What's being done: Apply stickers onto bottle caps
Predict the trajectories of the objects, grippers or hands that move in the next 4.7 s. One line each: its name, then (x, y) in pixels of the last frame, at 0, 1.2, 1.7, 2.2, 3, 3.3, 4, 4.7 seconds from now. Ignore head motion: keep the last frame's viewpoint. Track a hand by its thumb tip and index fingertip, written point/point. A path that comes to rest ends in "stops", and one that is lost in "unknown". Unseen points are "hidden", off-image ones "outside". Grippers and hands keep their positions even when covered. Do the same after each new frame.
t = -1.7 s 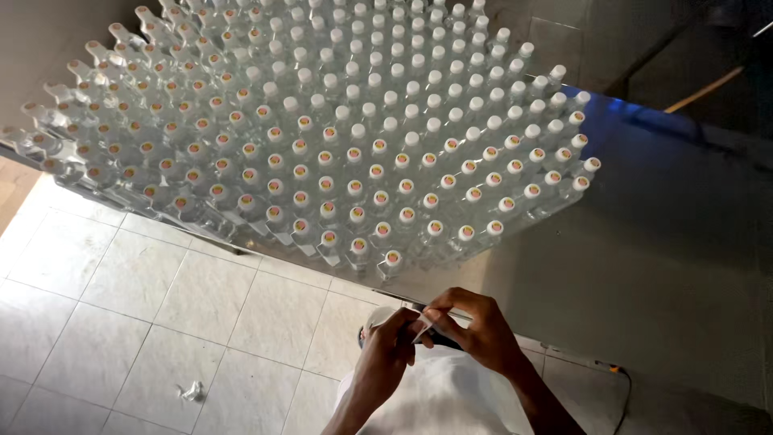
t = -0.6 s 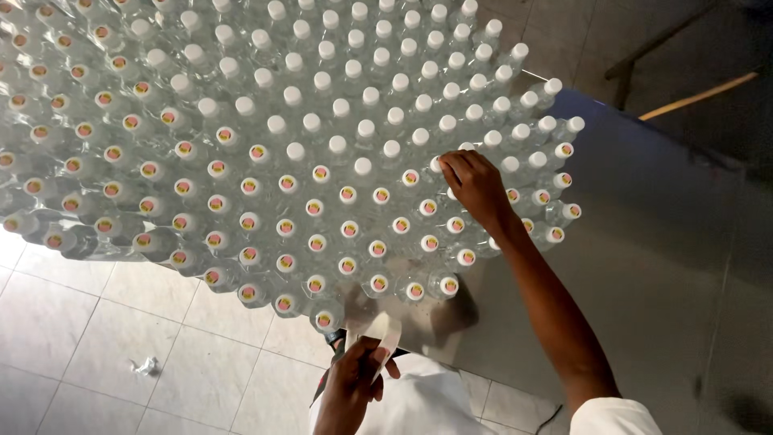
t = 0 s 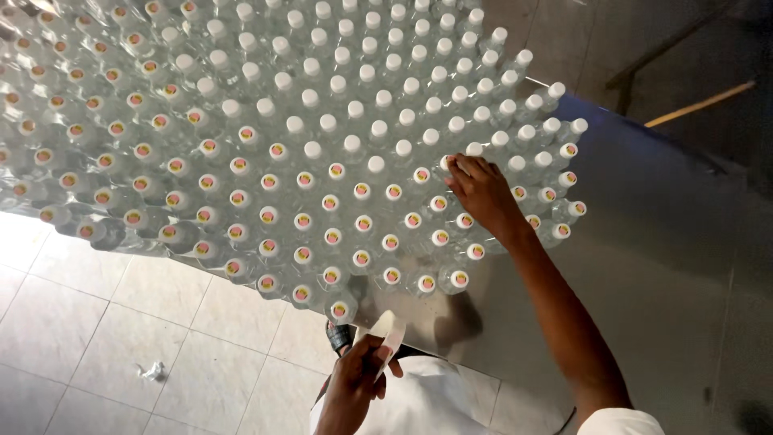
white sticker backing strip: (389, 336) (344, 394) (320, 425) (337, 413) (407, 339) (419, 324) (429, 317) (383, 342)
round pink and yellow sticker: hidden (344, 394) hidden hidden (500, 179) (491, 171) (473, 153) (472, 153)
left hand: (386, 348)/(393, 361) (331, 415)/(341, 422) (318, 432)/(336, 428) (330, 414)/(339, 422) (404, 350)/(407, 364) (415, 337)/(418, 353) (423, 330)/(424, 348) (377, 344)/(384, 357)
right hand: (450, 181)/(449, 161) (352, 381)/(359, 360) (329, 431)/(330, 411) (344, 410)/(341, 402) (505, 180)/(502, 181) (486, 149)/(484, 147) (478, 155)/(476, 153) (453, 266)/(437, 248)

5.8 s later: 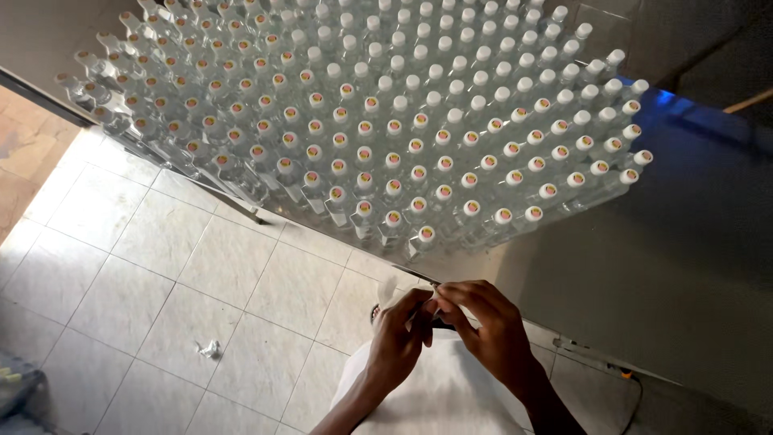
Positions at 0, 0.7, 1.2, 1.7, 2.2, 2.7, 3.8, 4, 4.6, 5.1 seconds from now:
white sticker backing strip: (431, 298) (455, 293) (504, 268) (517, 258) (519, 257) (521, 256) (466, 252) (433, 279) (419, 298) (428, 296)
round pink and yellow sticker: hidden hidden (593, 137) (585, 119) (587, 118) (582, 120) stops
round pink and yellow sticker: hidden hidden hidden hidden hidden hidden (462, 266) (438, 274) hidden hidden
left hand: (433, 303)/(440, 312) (455, 294)/(460, 307) (502, 276)/(505, 288) (515, 267)/(518, 281) (517, 264)/(520, 279) (517, 262)/(521, 276) (458, 277)/(467, 286) (433, 283)/(440, 296) (420, 303)/(426, 310) (428, 299)/(431, 310)
right hand: (441, 306)/(439, 294) (473, 282)/(470, 285) (600, 136)/(595, 141) (588, 119)/(587, 121) (588, 118)/(590, 114) (580, 129)/(580, 120) (471, 252)/(474, 243) (449, 282)/(453, 270) (428, 306)/(424, 296) (438, 288)/(438, 296)

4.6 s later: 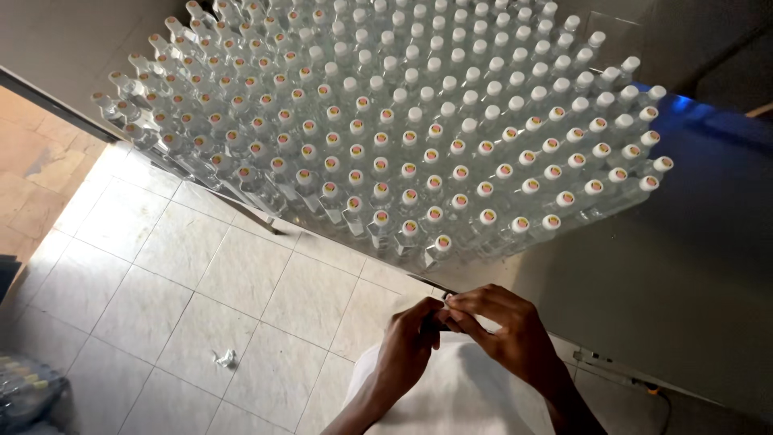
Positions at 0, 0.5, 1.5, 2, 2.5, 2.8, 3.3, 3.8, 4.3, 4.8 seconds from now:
white sticker backing strip: (442, 308) (450, 306) (495, 261) (491, 257) (465, 266) (431, 258) (450, 279) (440, 302) (456, 303) (511, 288)
left hand: (443, 313)/(449, 320) (451, 309)/(454, 320) (493, 279)/(495, 290) (486, 278)/(492, 287) (463, 277)/(471, 287) (431, 269)/(443, 281) (444, 298)/(454, 306) (440, 309)/(439, 326) (461, 302)/(466, 314) (503, 291)/(506, 311)
right hand: (452, 315)/(448, 306) (461, 297)/(461, 306) (476, 129)/(477, 127) (474, 132)/(473, 130) (481, 142)/(477, 116) (445, 259)/(441, 227) (456, 280)/(458, 272) (452, 317)/(448, 301) (473, 304)/(469, 296) (528, 275)/(528, 282)

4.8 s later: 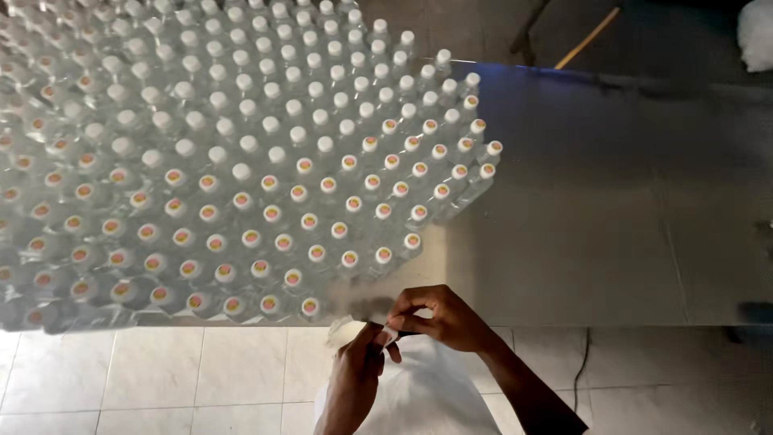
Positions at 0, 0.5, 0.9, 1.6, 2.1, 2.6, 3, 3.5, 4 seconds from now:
white sticker backing strip: (384, 335) (415, 286) (423, 277) (417, 271) (355, 316) (235, 379) outside (120, 427) (123, 337)
round pink and yellow sticker: hidden (468, 119) (457, 118) (454, 115) (440, 121) stops
left hand: (381, 336)/(391, 353) (413, 302)/(423, 315) (420, 287)/(430, 302) (428, 281)/(433, 297) (352, 333)/(358, 352) (238, 395)/(260, 396) outside (142, 426)/(158, 431) (146, 357)/(157, 371)
right hand: (390, 323)/(393, 329) (471, 119)/(468, 117) (459, 119)/(459, 115) (459, 131)/(459, 114) (357, 322)/(351, 296) (253, 371)/(254, 357) outside/(148, 431) outside/(119, 427) (122, 349)/(124, 350)

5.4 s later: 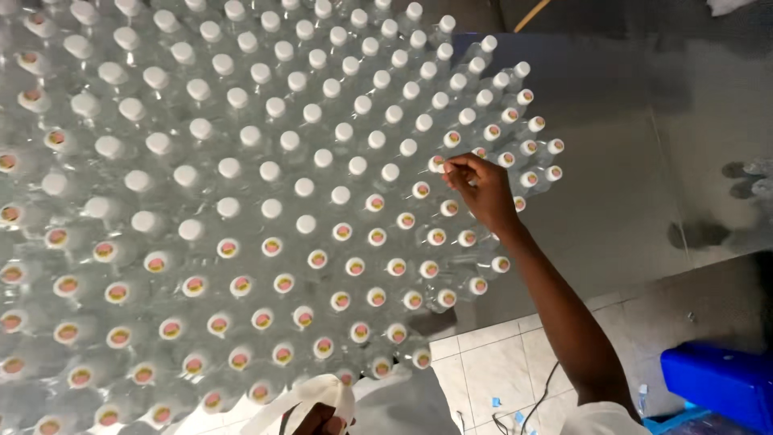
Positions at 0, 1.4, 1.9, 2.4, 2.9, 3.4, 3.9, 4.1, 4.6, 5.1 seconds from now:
white sticker backing strip: (326, 393) hidden hidden hidden (403, 316) (390, 383) (381, 386) (387, 369) (404, 315) (426, 259)
round pink and yellow sticker: (444, 167) (412, 165) (368, 171) (432, 75) stops
round pink and yellow sticker: hidden hidden hidden hidden hidden (394, 409) hidden hidden hidden (466, 169)
right hand: (447, 169)/(443, 168) (418, 170)/(415, 164) (377, 186)/(372, 178) (378, 371)/(361, 360) (411, 351)/(412, 334) (401, 389)/(395, 360) (415, 405)/(405, 393) (418, 389)/(411, 376) (446, 320)/(436, 314) (469, 167)/(460, 170)

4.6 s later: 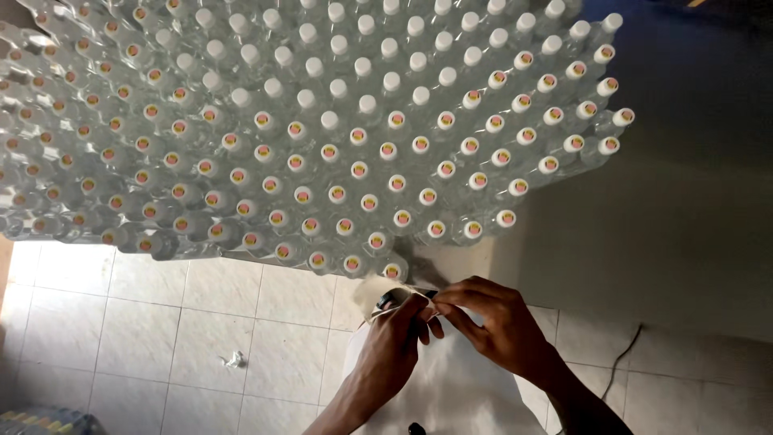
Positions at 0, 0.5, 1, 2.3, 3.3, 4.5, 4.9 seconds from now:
white sticker backing strip: (405, 294) (449, 250) (392, 191) (427, 204) (415, 234) (426, 192) (432, 188)
round pink and yellow sticker: hidden (511, 176) (551, 45) (526, 57) stops
round pink and yellow sticker: hidden hidden hidden hidden (432, 245) (578, 25) (572, 32)
left hand: (413, 322)/(433, 325) (451, 257)/(464, 263) (391, 228)/(409, 236) (430, 214)/(439, 223) (433, 244)/(437, 240) (424, 198)/(432, 209) (428, 194)/(436, 203)
right hand: (440, 310)/(433, 302) (522, 167)/(514, 169) (559, 39)/(558, 40) (444, 193)/(449, 182) (436, 253)/(428, 246) (581, 23)/(581, 24) (574, 32)/(575, 33)

